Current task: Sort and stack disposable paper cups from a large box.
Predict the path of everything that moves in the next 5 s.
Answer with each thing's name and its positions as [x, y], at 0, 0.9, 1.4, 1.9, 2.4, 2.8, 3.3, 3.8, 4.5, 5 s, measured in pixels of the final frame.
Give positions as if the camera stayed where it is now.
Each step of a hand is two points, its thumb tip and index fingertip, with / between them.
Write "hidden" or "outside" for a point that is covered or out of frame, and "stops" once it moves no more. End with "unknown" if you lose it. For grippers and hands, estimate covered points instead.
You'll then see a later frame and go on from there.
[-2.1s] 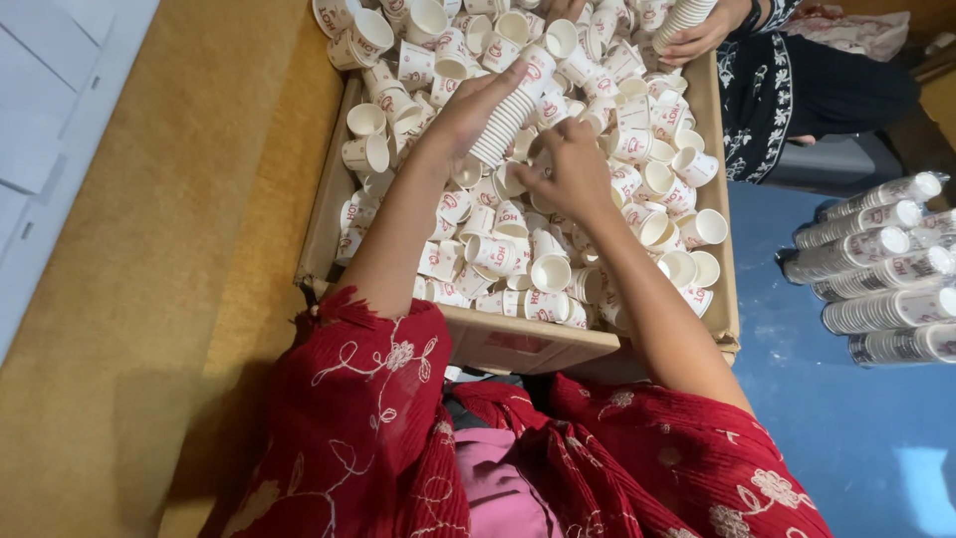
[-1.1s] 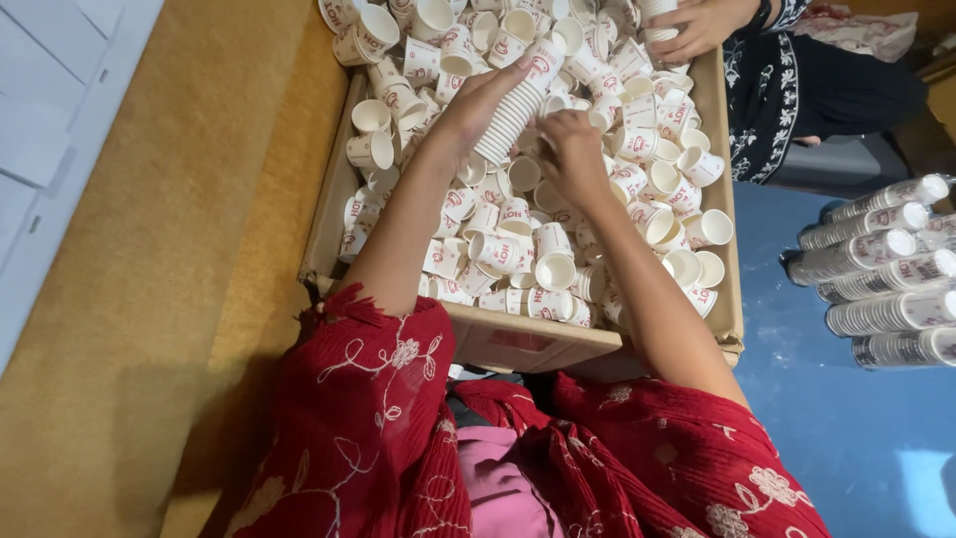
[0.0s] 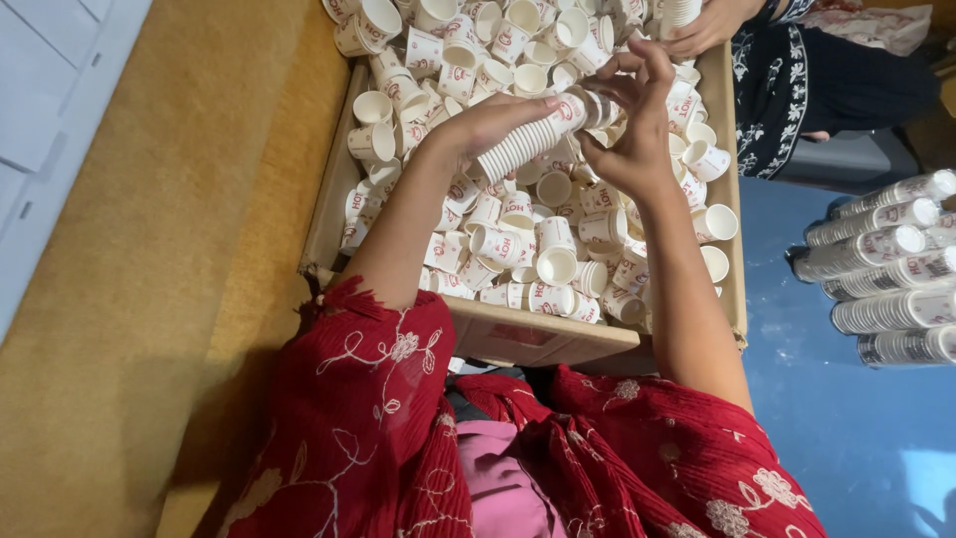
tall stack of paper cups: [529, 139] [525, 125] [531, 135] [518, 87] [528, 95] [541, 107] [542, 123] [553, 122] [602, 102] [685, 84]
clear plastic sleeve: hidden hidden hidden hidden hidden hidden hidden hidden outside [554, 90]
left hand: [557, 103]/[560, 126] [543, 87]/[545, 115] [552, 99]/[552, 126] [525, 46]/[539, 63] [529, 51]/[547, 79] [547, 61]/[563, 84] [555, 82]/[559, 96] [550, 76]/[557, 92] outside [524, 84]/[524, 49]
right hand: [579, 128]/[631, 49] [562, 133]/[583, 126] [588, 131]/[584, 95] [585, 117]/[595, 76] [538, 165]/[538, 155] [594, 121]/[605, 114] [593, 128]/[604, 86] [530, 181]/[564, 73] [564, 146]/[632, 53] [746, 119]/[695, 34]

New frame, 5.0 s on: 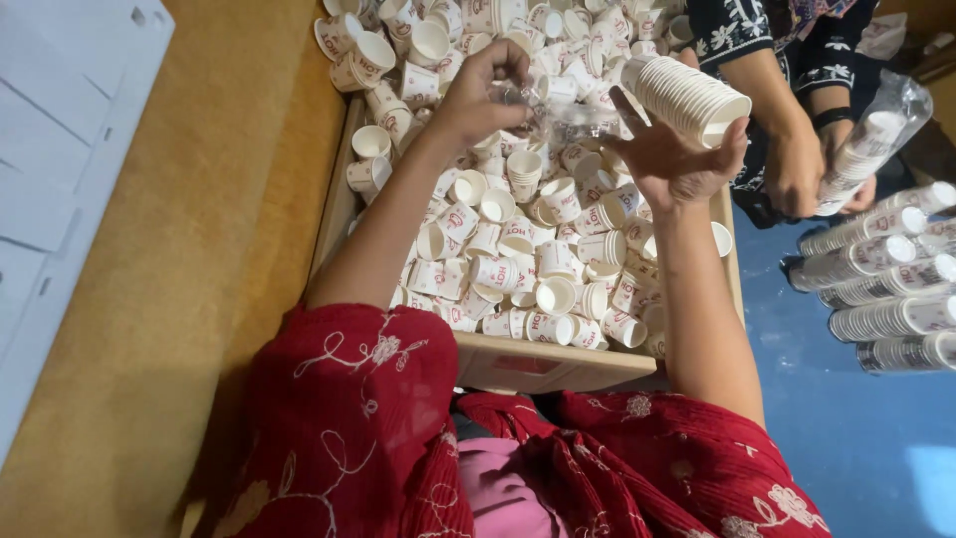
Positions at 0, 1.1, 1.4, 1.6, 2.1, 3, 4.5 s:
tall stack of paper cups: [683, 99] [606, 146] [592, 143] [578, 142] [522, 138] [515, 131] [535, 119]
clear plastic sleeve: [556, 111] [494, 72] [497, 73] [494, 71] [495, 70] [503, 102] [527, 101]
left hand: [527, 107]/[526, 74] [473, 66]/[496, 77] [460, 66]/[493, 70] [462, 66]/[490, 69] [483, 63]/[487, 71] [466, 44]/[514, 67] [546, 103]/[564, 114]
right hand: [744, 129]/[688, 52] [699, 171]/[591, 92] [637, 133]/[587, 105] [605, 146]/[580, 98] [533, 168]/[541, 129] [534, 152]/[550, 135] [568, 141]/[586, 134]

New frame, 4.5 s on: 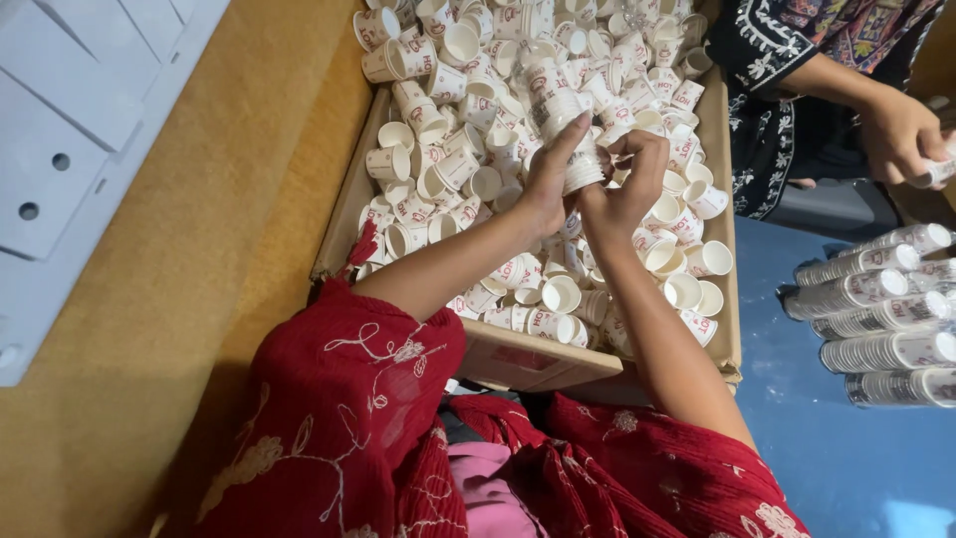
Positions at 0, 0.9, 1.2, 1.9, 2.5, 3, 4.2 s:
tall stack of paper cups: [568, 131] [590, 109] [569, 123] [575, 154] [566, 156] [574, 150] [612, 123]
clear plastic sleeve: [562, 114] [586, 97] [572, 117] [578, 146] [569, 151] [578, 141] [612, 126]
left hand: [580, 118]/[595, 131] [614, 175]/[571, 63] [549, 130]/[575, 89] [555, 167]/[589, 115] [563, 167]/[575, 135] [578, 134]/[579, 125] [595, 151]/[587, 148]
right hand: [597, 157]/[617, 151] [616, 141]/[627, 149] [601, 140]/[601, 138] [597, 144]/[599, 145] [588, 153]/[592, 147] [595, 130]/[607, 127] [620, 147]/[635, 149]

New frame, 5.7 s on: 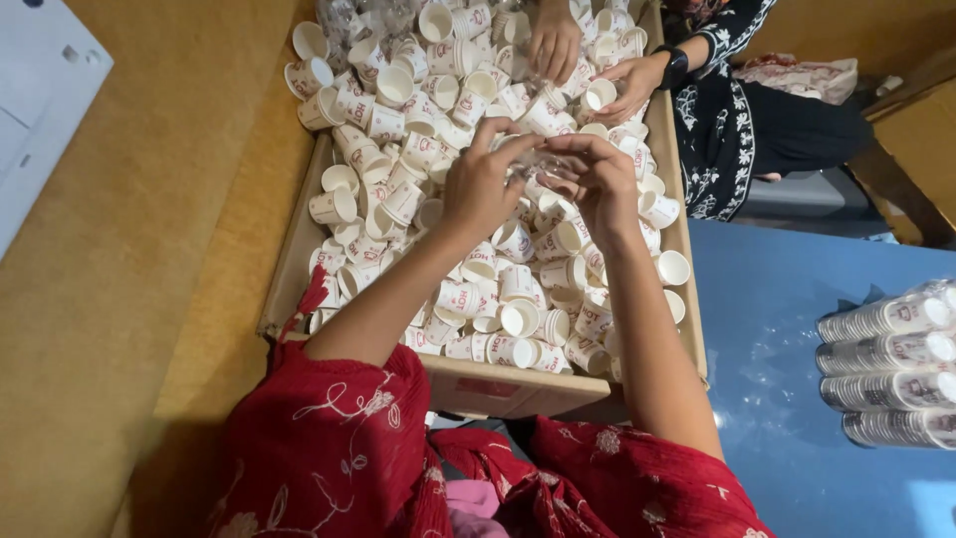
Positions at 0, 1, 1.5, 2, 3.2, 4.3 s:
tall stack of paper cups: [541, 154] [542, 175] [527, 173] [530, 158] [567, 119] [871, 264]
clear plastic sleeve: [541, 155] [536, 175] [527, 173] [530, 158] [573, 116] [875, 262]
left hand: [519, 192]/[531, 152] [507, 184]/[505, 174] [484, 174]/[500, 158] [506, 164]/[500, 153] [509, 188]/[505, 170] [536, 208]/[537, 201]
right hand: [583, 176]/[556, 146] [562, 197]/[554, 154] [546, 205]/[548, 156] [550, 183]/[560, 130] [516, 176]/[624, 122] [814, 276]/[912, 267]

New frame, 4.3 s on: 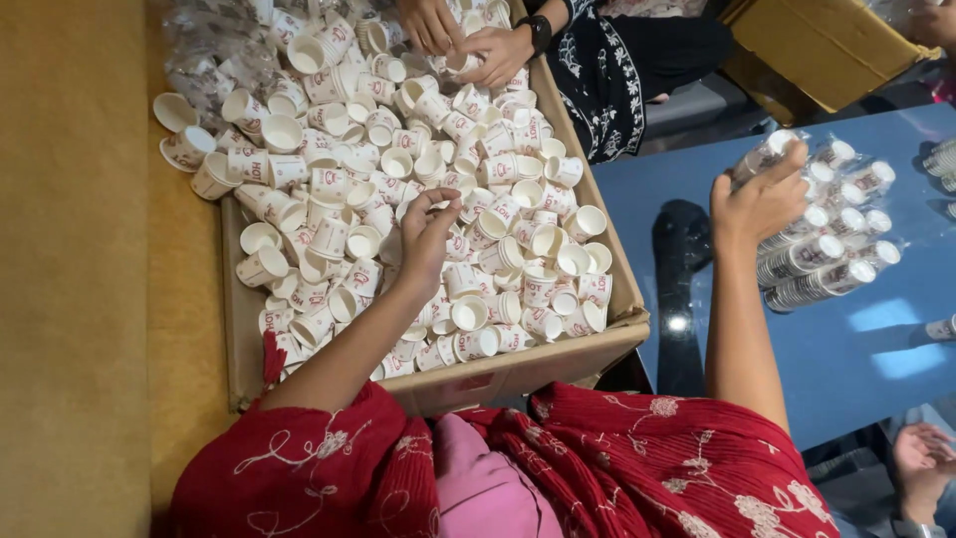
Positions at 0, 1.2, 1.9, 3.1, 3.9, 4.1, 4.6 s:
tall stack of paper cups: [762, 161] [741, 217] stops
clear plastic sleeve: [765, 158] [741, 217] stops
short stack of paper cups: hidden hidden [405, 155] [434, 167] [420, 160] [433, 169] [448, 168]
left hand: [458, 206]/[457, 198] [425, 183]/[422, 174] [422, 168]/[393, 149] [437, 178]/[423, 166] [419, 161]/[409, 151] [430, 166]/[421, 155] [443, 169]/[437, 162]
right hand: [729, 178]/[806, 145] [492, 165]/[476, 145] [467, 157]/[468, 125] [459, 154]/[462, 125] [482, 206]/[488, 200] [475, 192]/[485, 184] [462, 183]/[475, 146]

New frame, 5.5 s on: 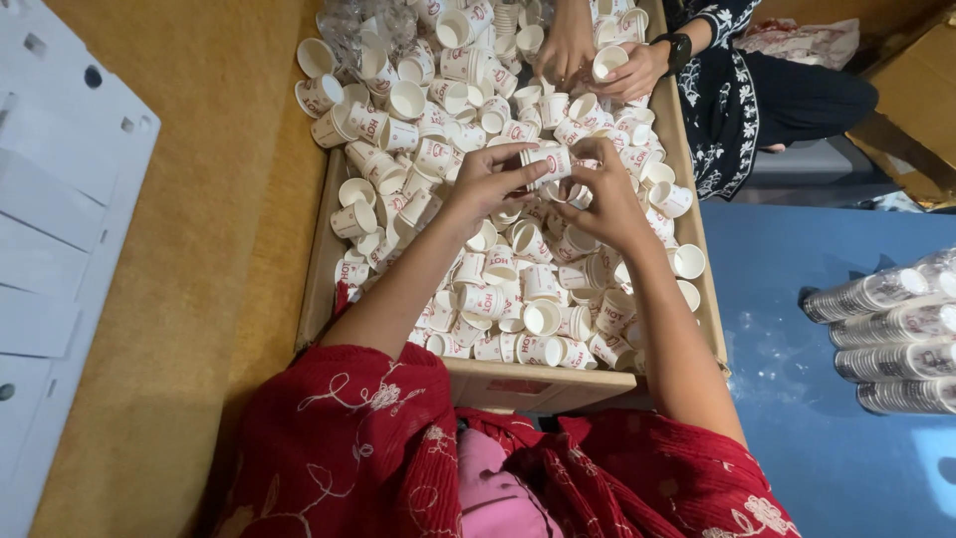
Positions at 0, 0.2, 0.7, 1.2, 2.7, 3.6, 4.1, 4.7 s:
short stack of paper cups: [545, 163] [545, 165] [552, 168] [556, 170] [553, 161] [558, 165] [523, 143] [543, 155]
left hand: [542, 168]/[538, 150] [543, 168]/[540, 152] [554, 177]/[546, 158] [556, 179]/[547, 161] [554, 173]/[548, 152] [558, 174]/[554, 152] [529, 144]/[522, 129] [539, 154]/[532, 141]
right hand: [556, 206]/[563, 183] [561, 184]/[590, 149] [597, 178]/[597, 149] [566, 230]/[572, 216] [590, 213]/[599, 204] [594, 153]/[593, 156] [563, 184]/[569, 199] [638, 137]/[632, 150]

